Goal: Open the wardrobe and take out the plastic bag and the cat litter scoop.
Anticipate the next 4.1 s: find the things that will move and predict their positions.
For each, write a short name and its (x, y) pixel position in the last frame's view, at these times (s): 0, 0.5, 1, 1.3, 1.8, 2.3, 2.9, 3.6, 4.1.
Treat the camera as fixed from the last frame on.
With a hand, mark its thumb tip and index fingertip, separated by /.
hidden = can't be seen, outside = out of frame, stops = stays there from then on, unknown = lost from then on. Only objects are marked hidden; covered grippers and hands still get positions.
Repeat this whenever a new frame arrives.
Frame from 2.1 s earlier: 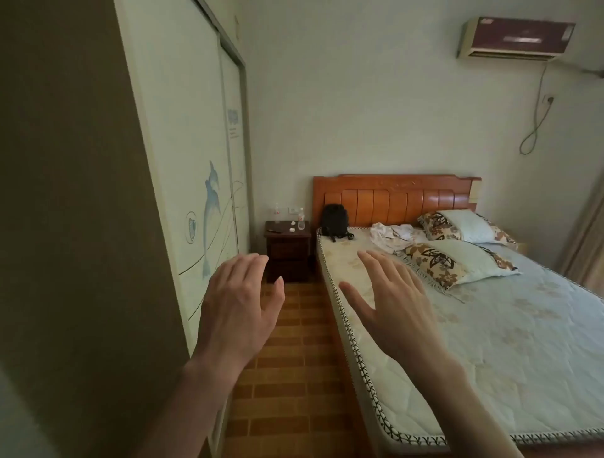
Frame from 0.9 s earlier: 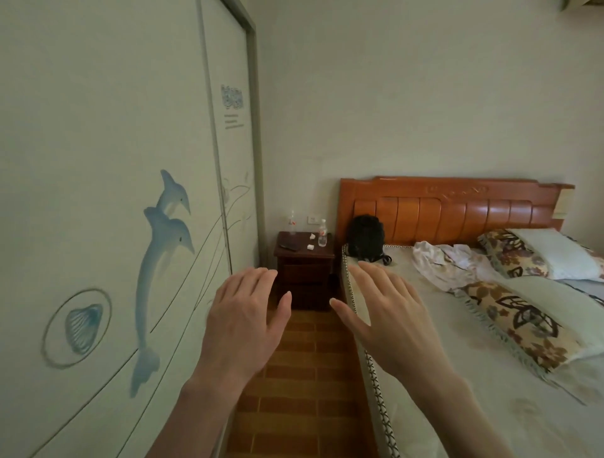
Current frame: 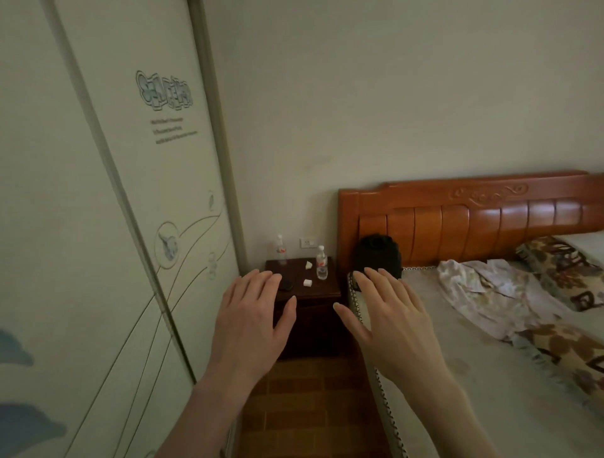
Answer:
white sliding wardrobe door with Sea Fever lettering: (179, 208) (179, 208) (179, 208) (179, 208) (179, 208) (179, 208) (156, 178) (154, 182) (148, 187)
left hand: (292, 299)/(278, 279) (295, 216)/(282, 211) (276, 193)/(267, 191) (263, 185)/(255, 183) (241, 175)/(232, 173) (217, 169)/(207, 164) (196, 165)/(189, 150) (192, 167)/(187, 152) (187, 171)/(181, 155)
right hand: (337, 304)/(355, 274) (317, 216)/(326, 207) (296, 194)/(302, 191) (281, 187)/(286, 183) (256, 172)/(257, 170) (230, 167)/(227, 158) (199, 164)/(199, 148) (193, 165)/(195, 149) (194, 168)/(193, 152)

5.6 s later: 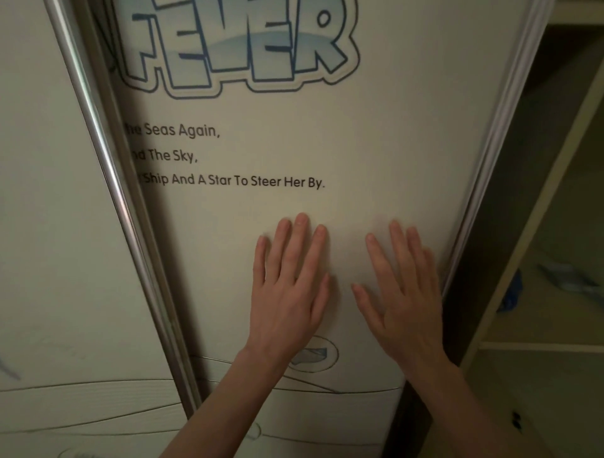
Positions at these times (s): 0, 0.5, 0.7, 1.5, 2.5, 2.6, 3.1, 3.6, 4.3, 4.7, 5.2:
white sliding wardrobe door with Sea Fever lettering: (274, 236) (268, 229) (264, 226) (251, 219) (285, 329) stops
blue plastic bag: (511, 291) (511, 291) (511, 291) (511, 291) (511, 291) (511, 291) (511, 291) (511, 291) (512, 246) (526, 249) (570, 263)
pale blue cat litter scoop: (571, 279) (571, 279) (571, 279) (571, 279) (571, 279) (571, 279) (571, 279) (571, 279) (567, 278) (578, 288) outside
left hand: (322, 270)/(313, 228) (306, 270)/(295, 228) (298, 272)/(286, 231) (282, 269)/(264, 228) (507, 311)/(494, 270) (532, 318)/(516, 279) (574, 314)/(558, 288) (520, 303)/(506, 285) (491, 301)/(474, 292) (501, 298)/(492, 290) (536, 313)/(544, 295)
right hand: (358, 278)/(379, 235) (336, 271)/(362, 227) (316, 273)/(342, 228) (306, 271)/(326, 226) (564, 333)/outside (586, 339)/outside outside outside (589, 304)/(598, 299) outside outside

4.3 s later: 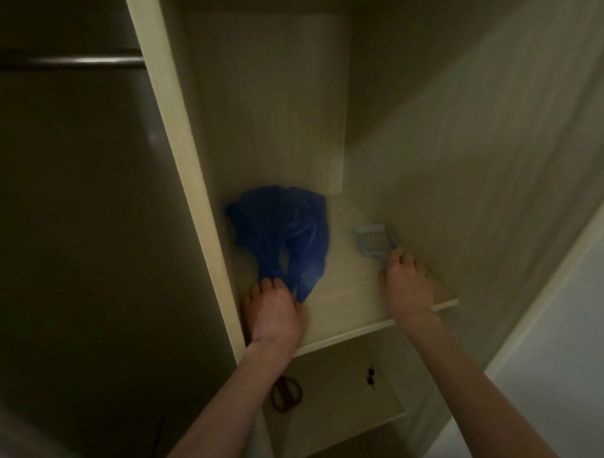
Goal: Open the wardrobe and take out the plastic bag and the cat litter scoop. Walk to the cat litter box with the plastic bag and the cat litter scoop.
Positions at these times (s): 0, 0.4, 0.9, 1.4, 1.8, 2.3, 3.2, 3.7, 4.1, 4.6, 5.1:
blue plastic bag: (283, 234) (284, 241) (270, 275) (204, 456) outside hidden hidden hidden hidden hidden hidden
pale blue cat litter scoop: (377, 243) (387, 251) (401, 270) (424, 357) (404, 433) (384, 358) outside hidden hidden hidden hidden
left hand: (291, 297)/(279, 288) (295, 293)/(286, 286) (302, 319)/(304, 297) outside outside outside unknown
right hand: (386, 271)/(396, 263) (402, 280)/(406, 278) (424, 303)/(424, 314) outside/(454, 457) outside outside outside unknown

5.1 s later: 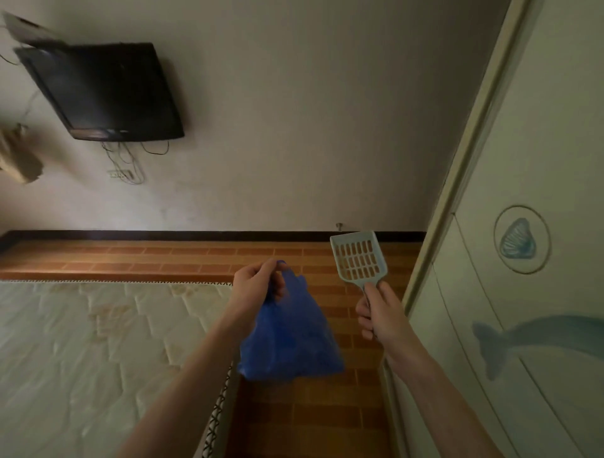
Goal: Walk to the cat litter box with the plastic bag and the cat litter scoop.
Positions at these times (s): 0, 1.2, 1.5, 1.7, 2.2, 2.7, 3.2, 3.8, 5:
blue plastic bag: (288, 335) (245, 198) (240, 176) (237, 168) (224, 161) (190, 153) (157, 152) (105, 147) outside
pale blue cat litter scoop: (360, 260) (275, 157) (264, 142) (258, 135) (230, 130) (191, 127) (155, 133) (99, 132) outside
left hand: (274, 262)/(286, 273) (242, 166)/(247, 171) (236, 149)/(238, 159) (224, 145)/(231, 149) (206, 142)/(211, 147) (177, 139)/(181, 142) (139, 139)/(144, 146) (84, 135)/(89, 142) outside
right hand: (363, 283)/(354, 284) (279, 165)/(277, 179) (270, 148)/(269, 160) (263, 142)/(264, 150) (236, 135)/(238, 141) (197, 131)/(201, 136) (162, 137)/(167, 141) (107, 135)/(113, 139) outside

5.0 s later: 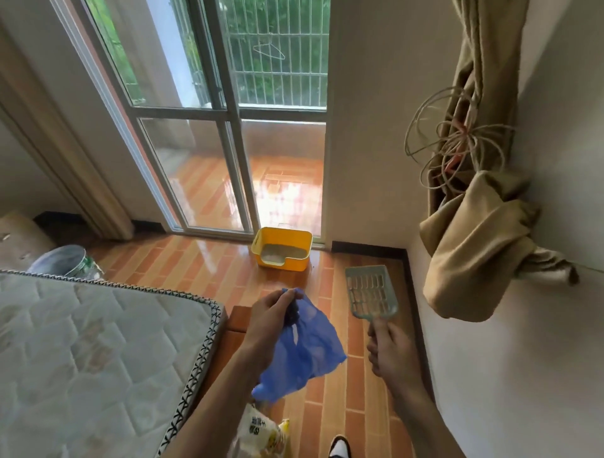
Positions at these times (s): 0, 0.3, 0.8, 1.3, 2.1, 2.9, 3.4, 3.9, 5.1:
blue plastic bag: (302, 351) (308, 271) (286, 218) (261, 187) (265, 188) (273, 223) (273, 244) (269, 250) (275, 250)
pale blue cat litter scoop: (371, 294) (357, 226) (315, 172) (277, 153) (255, 173) (279, 207) (286, 230) (283, 231) (296, 238)
left hand: (294, 291)/(303, 300) (295, 234)/(303, 241) (274, 191)/(280, 193) (256, 173)/(261, 177) (258, 185)/(263, 183) (251, 228)/(254, 227) (261, 249)/(263, 248) (250, 259)/(254, 258) (251, 251)/(252, 248)
right hand: (375, 316)/(367, 335) (363, 241)/(355, 255) (321, 181)/(321, 191) (282, 161)/(283, 169) (262, 178)/(262, 181) (284, 211)/(283, 213) (290, 234)/(289, 235) (287, 234)/(286, 239) (298, 243)/(296, 248)

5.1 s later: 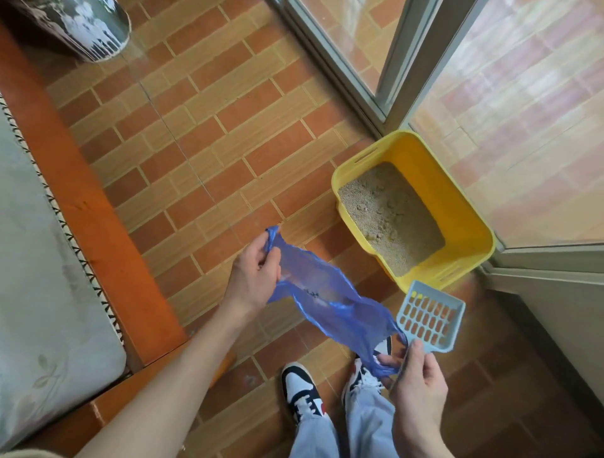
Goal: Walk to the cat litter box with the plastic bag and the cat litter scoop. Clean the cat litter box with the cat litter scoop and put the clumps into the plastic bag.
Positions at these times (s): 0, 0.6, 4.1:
blue plastic bag: (332, 304) (350, 289) (348, 267)
pale blue cat litter scoop: (429, 319) (464, 234) (341, 232)
left hand: (272, 249)/(284, 240) (311, 222)/(316, 221) (339, 190)/(345, 195)
right hand: (416, 339)/(396, 347) (463, 256)/(458, 280) (357, 236)/(359, 240)

